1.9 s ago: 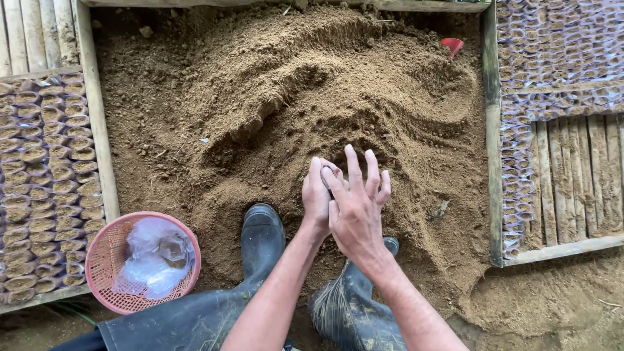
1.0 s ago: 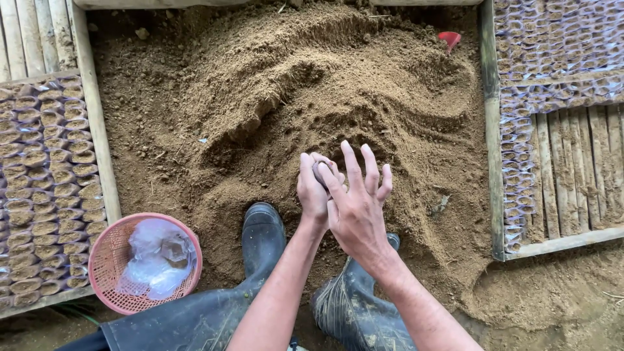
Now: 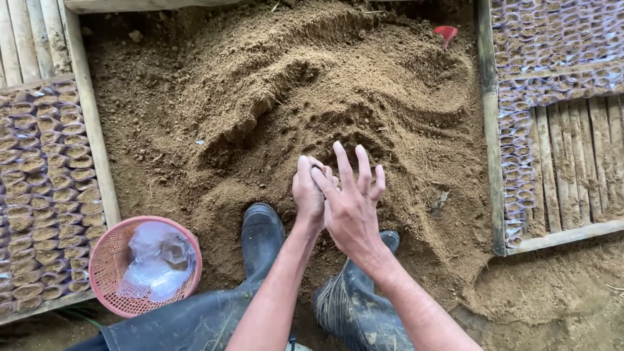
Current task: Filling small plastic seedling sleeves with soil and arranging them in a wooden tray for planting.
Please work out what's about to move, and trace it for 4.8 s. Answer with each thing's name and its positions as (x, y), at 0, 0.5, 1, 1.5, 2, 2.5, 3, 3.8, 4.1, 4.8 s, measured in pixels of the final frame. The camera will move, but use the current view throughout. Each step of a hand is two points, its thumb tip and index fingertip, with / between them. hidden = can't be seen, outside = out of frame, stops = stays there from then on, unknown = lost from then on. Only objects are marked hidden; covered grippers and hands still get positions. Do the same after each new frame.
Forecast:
small plastic seedling sleeve: (317, 173) (316, 175) (318, 173) (318, 174) (319, 169) (305, 173) (263, 167) (309, 171) (310, 171) (315, 174)
left hand: (299, 156)/(321, 170) (296, 155)/(323, 168) (300, 159)/(323, 171) (300, 153)/(326, 166) (302, 151)/(324, 167) (286, 152)/(308, 164) (241, 149)/(261, 157) (294, 151)/(310, 162) (298, 153)/(315, 159) (302, 155)/(321, 170)
right hand: (338, 188)/(315, 171) (343, 191)/(317, 170) (338, 191)/(318, 176) (340, 186)/(319, 169) (333, 181)/(317, 167) (334, 182)/(310, 159) (321, 184)/(314, 180) (343, 171)/(334, 146) (335, 183)/(319, 156) (334, 190)/(314, 169)

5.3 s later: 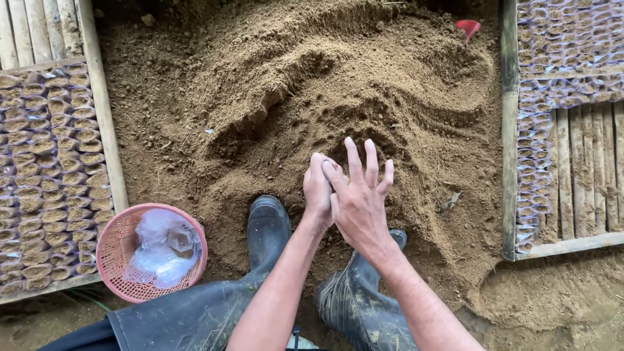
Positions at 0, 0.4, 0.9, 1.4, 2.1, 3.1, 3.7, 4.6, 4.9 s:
left hand: (316, 154)/(336, 169) (310, 152)/(326, 170) (306, 152)/(329, 167) (313, 155)/(335, 173) (309, 142)/(331, 157) (312, 152)/(332, 166) (308, 151)/(330, 167) (298, 146)/(326, 160) (306, 142)/(327, 162)
right hand: (341, 190)/(327, 165) (345, 189)/(323, 165) (344, 185)/(325, 168) (352, 189)/(328, 166) (360, 180)/(335, 163) (351, 187)/(328, 172) (348, 180)/(321, 163) stops

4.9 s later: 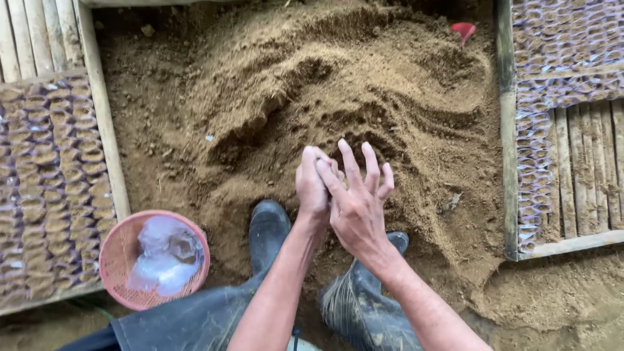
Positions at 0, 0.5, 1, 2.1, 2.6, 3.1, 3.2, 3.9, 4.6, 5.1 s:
small plastic seedling sleeve: (323, 165) (322, 171) (317, 176) (323, 168) (324, 169) (325, 169) (326, 169) (320, 172) stops
left hand: (306, 146)/(327, 165) (305, 149)/(329, 166) (302, 155)/(321, 169) (311, 151)/(324, 160) (312, 150)/(333, 165) (314, 151)/(334, 167) (318, 153)/(335, 169) (312, 152)/(328, 168) (303, 152)/(321, 167) (303, 146)/(323, 163)
right hand: (343, 183)/(318, 162) (342, 184)/(319, 164) (338, 189)/(316, 171) (358, 171)/(360, 141) (339, 190)/(324, 162) (341, 192)/(322, 161) (341, 190)/(324, 161) (336, 193)/(319, 165) (344, 195)/(322, 167) (347, 196)/(322, 169)

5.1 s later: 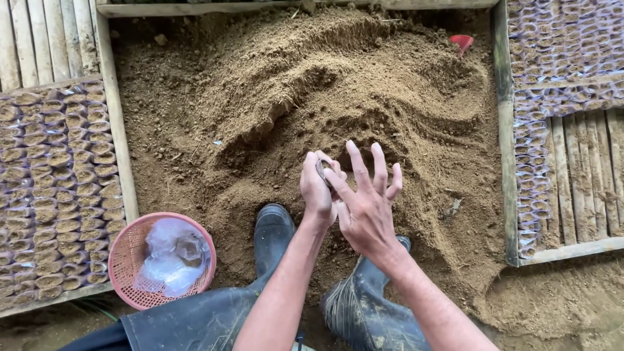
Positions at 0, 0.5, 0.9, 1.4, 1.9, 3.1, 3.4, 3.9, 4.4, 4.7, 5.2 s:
small plastic seedling sleeve: (324, 172) (334, 170) (365, 185) (418, 204) (596, 246) (553, 211) (555, 212) (568, 212) hidden hidden hidden
left hand: (308, 149)/(328, 165) (303, 149)/(337, 157) (323, 172)/(357, 158) (386, 185)/(386, 189) (392, 205)/(391, 183) (384, 211)/(383, 178) (384, 211)/(383, 178) (388, 212)/(386, 177) (315, 174)/(353, 169) (290, 181)/(329, 167) (196, 225)/(190, 231)
right hand: (351, 197)/(326, 171) (355, 186)/(344, 155) (358, 197)/(363, 174) (414, 214)/(415, 195) (587, 255)/(590, 239) (541, 220)/(559, 195) (541, 221)/(561, 194) (595, 228)/(598, 199) (356, 237)/(337, 224) (368, 218)/(351, 190) (350, 197)/(350, 174)

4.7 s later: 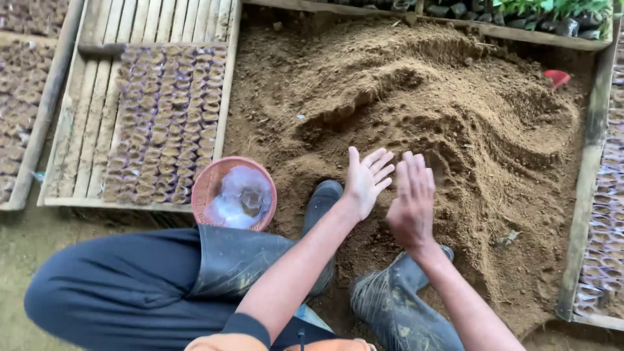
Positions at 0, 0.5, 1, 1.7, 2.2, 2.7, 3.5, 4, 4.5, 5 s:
small plastic seedling sleeve: hidden hidden hidden (355, 150) (437, 144) (441, 150) (435, 149) (424, 153) (416, 153) (411, 158)
left hand: (347, 145)/(383, 147) (264, 157)/(257, 164) (261, 197)/(251, 192) (359, 156)/(348, 156) (418, 122)/(407, 113) (439, 148)/(428, 127) (430, 146)/(422, 126) (420, 148)/(413, 128) (413, 145)/(407, 130) (418, 153)/(410, 132)
right hand: (409, 196)/(400, 158) (397, 176)/(402, 155) (399, 172)/(403, 154) (393, 154)/(381, 154) (449, 142)/(445, 143) (445, 146)/(446, 149) (443, 147)/(445, 150) (437, 149)/(432, 141) (428, 153)/(422, 145) (404, 165)/(404, 149)

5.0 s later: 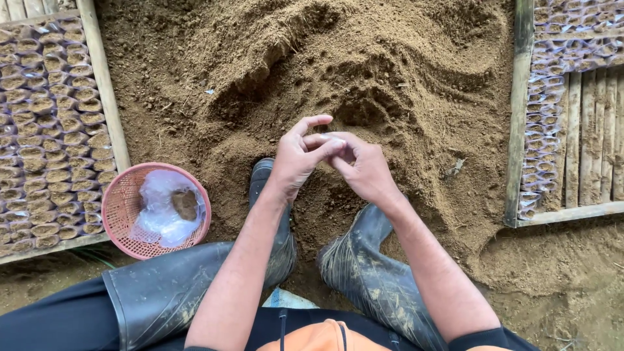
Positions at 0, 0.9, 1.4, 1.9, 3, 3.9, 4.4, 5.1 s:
left hand: (341, 145)/(329, 117) (345, 165)/(349, 158) (347, 157)/(347, 156) (344, 168)/(342, 163) (346, 164)/(346, 163) (345, 166)/(344, 166) (349, 169)/(350, 160) (344, 165)/(349, 158)
right hand: (332, 156)/(328, 136) (370, 151)/(366, 131) (367, 159)/(345, 121) (352, 170)/(357, 126) (364, 170)/(363, 142) (364, 169)/(359, 144) (369, 180)/(344, 135) (362, 171)/(348, 144)

